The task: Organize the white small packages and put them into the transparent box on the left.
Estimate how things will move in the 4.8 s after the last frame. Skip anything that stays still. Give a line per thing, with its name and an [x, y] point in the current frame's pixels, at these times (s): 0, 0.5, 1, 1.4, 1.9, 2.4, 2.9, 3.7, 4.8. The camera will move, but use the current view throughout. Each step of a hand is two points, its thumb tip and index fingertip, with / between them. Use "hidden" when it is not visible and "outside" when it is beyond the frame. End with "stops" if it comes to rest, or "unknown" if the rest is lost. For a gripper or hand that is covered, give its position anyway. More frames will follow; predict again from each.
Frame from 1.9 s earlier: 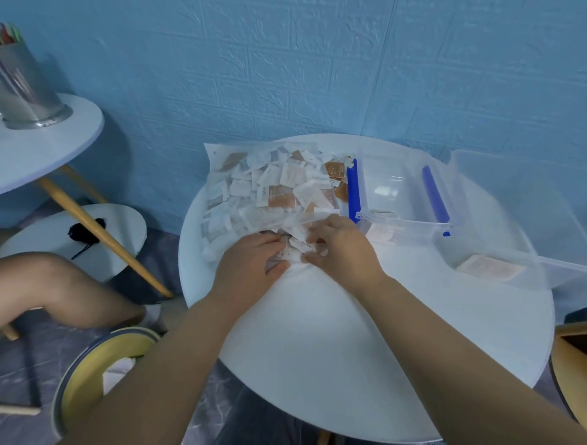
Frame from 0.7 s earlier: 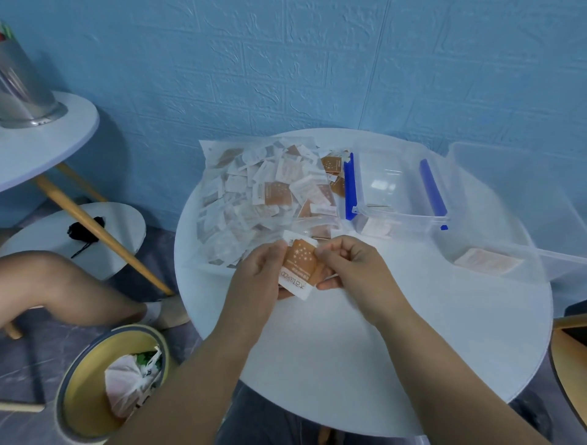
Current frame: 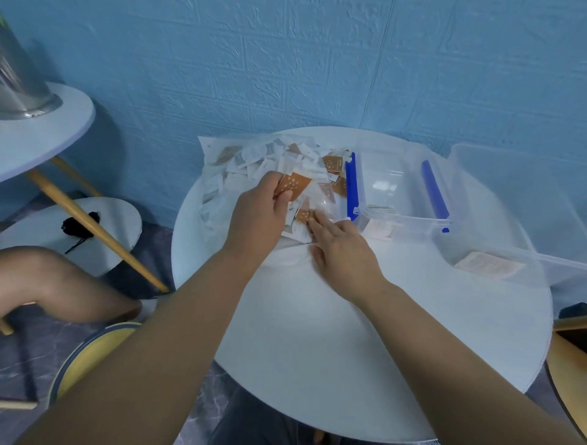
stack of brown and white packets: [293, 186] [284, 201] [281, 226] [275, 237] [271, 240] [292, 246] [396, 296] [378, 299] [479, 275]
left hand: [286, 187]/[284, 182] [277, 200]/[276, 189] [262, 211]/[261, 203] [248, 230]/[248, 222] [247, 228]/[247, 224] [273, 238]/[276, 221] [374, 282]/[383, 264] [367, 303]/[370, 265] [462, 273]/[452, 250]
right hand: [310, 241]/[308, 210] [310, 240]/[304, 220] [294, 250]/[294, 224] [293, 253]/[292, 222] [289, 264]/[282, 224] [304, 258]/[294, 249] [387, 305]/[404, 281] [383, 304]/[382, 265] [470, 283]/[474, 265]

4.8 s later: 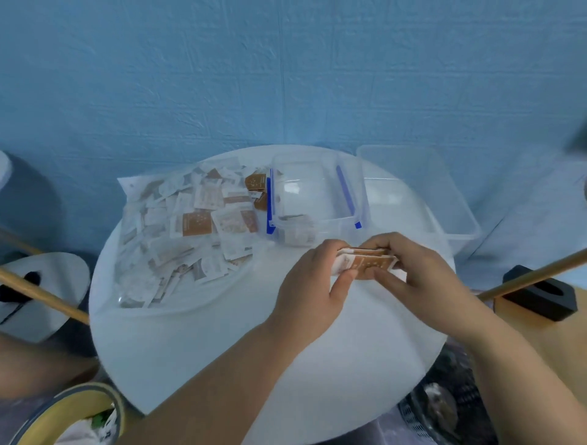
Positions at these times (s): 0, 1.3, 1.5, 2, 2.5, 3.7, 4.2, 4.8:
stack of brown and white packets: [365, 263] [399, 241] stops
stack of brown and white packets: hidden hidden hidden hidden hidden hidden [200, 269] [158, 243]
left hand: [357, 263]/[351, 244] [383, 229]/[387, 223] [381, 230]/[389, 223] [271, 263]/[283, 252] [170, 268]/[175, 249] [196, 278]/[197, 252] [195, 274]/[194, 242] [151, 244]/[151, 238]
right hand: [367, 271]/[359, 254] [394, 232]/[394, 232] [393, 226]/[392, 231] [321, 199]/[316, 196] [227, 260]/[209, 244] [236, 254]/[226, 237] [225, 264]/[223, 238] [215, 257]/[210, 251]

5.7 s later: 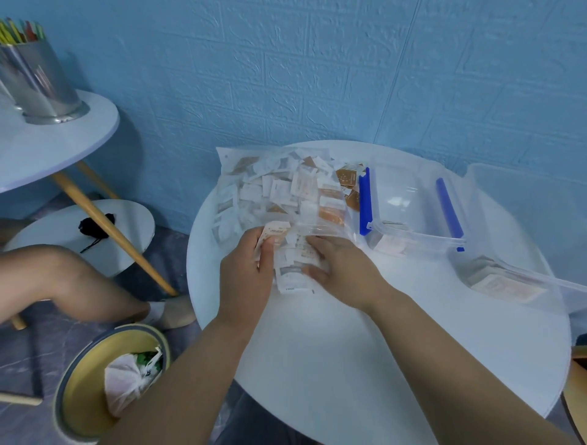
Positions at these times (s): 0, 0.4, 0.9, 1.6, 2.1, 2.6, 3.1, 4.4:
stack of brown and white packets: [274, 234] [274, 239] [271, 237] [253, 193] [256, 214] [259, 217] [306, 239] [365, 300]
left hand: [270, 236]/[269, 227] [267, 241]/[268, 232] [264, 235]/[265, 225] [240, 202]/[237, 197] [250, 225]/[246, 214] [251, 228]/[253, 215] [280, 240]/[283, 226] [357, 309]/[356, 275]
right hand: [302, 264]/[304, 232] [302, 256]/[308, 231] [317, 242]/[316, 232] [291, 227]/[287, 226] [300, 261]/[286, 244] [287, 260]/[294, 216] [325, 248]/[323, 238] [371, 305]/[367, 279]

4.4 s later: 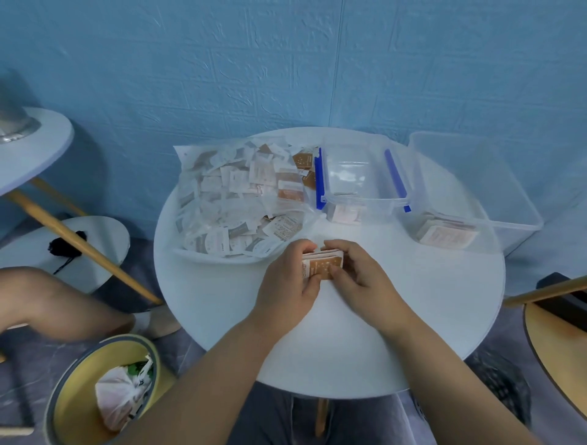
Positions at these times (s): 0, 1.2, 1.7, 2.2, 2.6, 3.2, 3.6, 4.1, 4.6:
stack of brown and white packets: [322, 263] [480, 179] [438, 209] [440, 217] [445, 219] stops
left hand: [317, 274]/[313, 243] [439, 209]/[428, 194] [444, 208]/[432, 192] [440, 207]/[429, 194] [418, 209]/[418, 193] [239, 261]/[235, 245] [251, 257]/[256, 239] [248, 250]/[242, 237] [252, 248]/[250, 232]
right hand: [328, 267]/[321, 244] [485, 183]/[486, 172] [447, 209]/[437, 204] [440, 208]/[434, 210] [441, 194]/[433, 192] [277, 242]/[263, 238] [272, 241]/[263, 226] [260, 259]/[264, 240] [287, 222]/[281, 219]

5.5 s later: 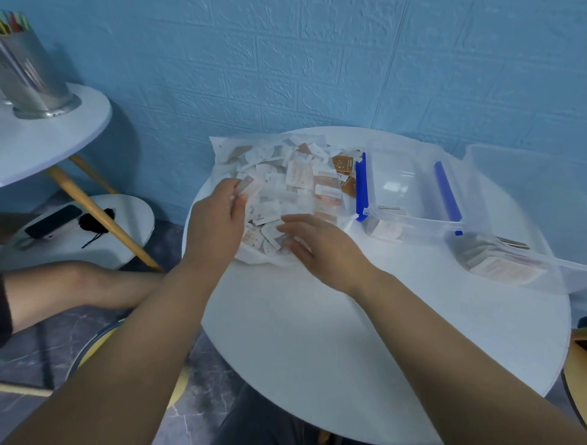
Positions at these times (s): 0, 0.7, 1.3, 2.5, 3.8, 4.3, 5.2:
stack of small white packets: [245, 186] [266, 213] [268, 220] [368, 272] [371, 275] [367, 270] [392, 237]
left hand: [242, 188]/[241, 182] [262, 211]/[257, 199] [260, 224]/[259, 216] [360, 269]/[364, 254] [374, 286]/[370, 260] [367, 280]/[361, 250] [397, 242]/[385, 215]
right hand: [287, 240]/[277, 224] [311, 258]/[302, 243] [294, 247]/[301, 219] [385, 282]/[398, 282] [383, 284]/[381, 249] [380, 280]/[379, 250] [389, 242]/[387, 230]

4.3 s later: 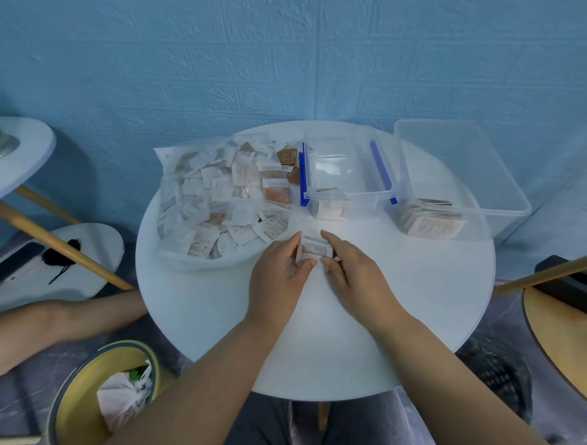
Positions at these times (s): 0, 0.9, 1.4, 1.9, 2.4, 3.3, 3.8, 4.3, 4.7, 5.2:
stack of small white packets: [315, 249] [330, 214] [336, 163] [327, 183] [329, 189] [324, 184] stops
left hand: [313, 257]/[305, 231] [330, 217]/[319, 194] [337, 201]/[309, 171] [338, 200]/[309, 170] [338, 197]/[308, 165] [214, 245]/[212, 228] [205, 246]/[215, 237] [215, 245]/[216, 230] [215, 246]/[221, 226] [221, 251]/[221, 228]
right hand: [324, 255]/[321, 228] [324, 218]/[322, 207] [337, 159]/[335, 153] [324, 183]/[321, 176] [324, 183]/[322, 181] [256, 229]/[244, 222] [249, 239]/[238, 218] [272, 229]/[272, 234] [267, 235]/[257, 226] [236, 249]/[250, 241]

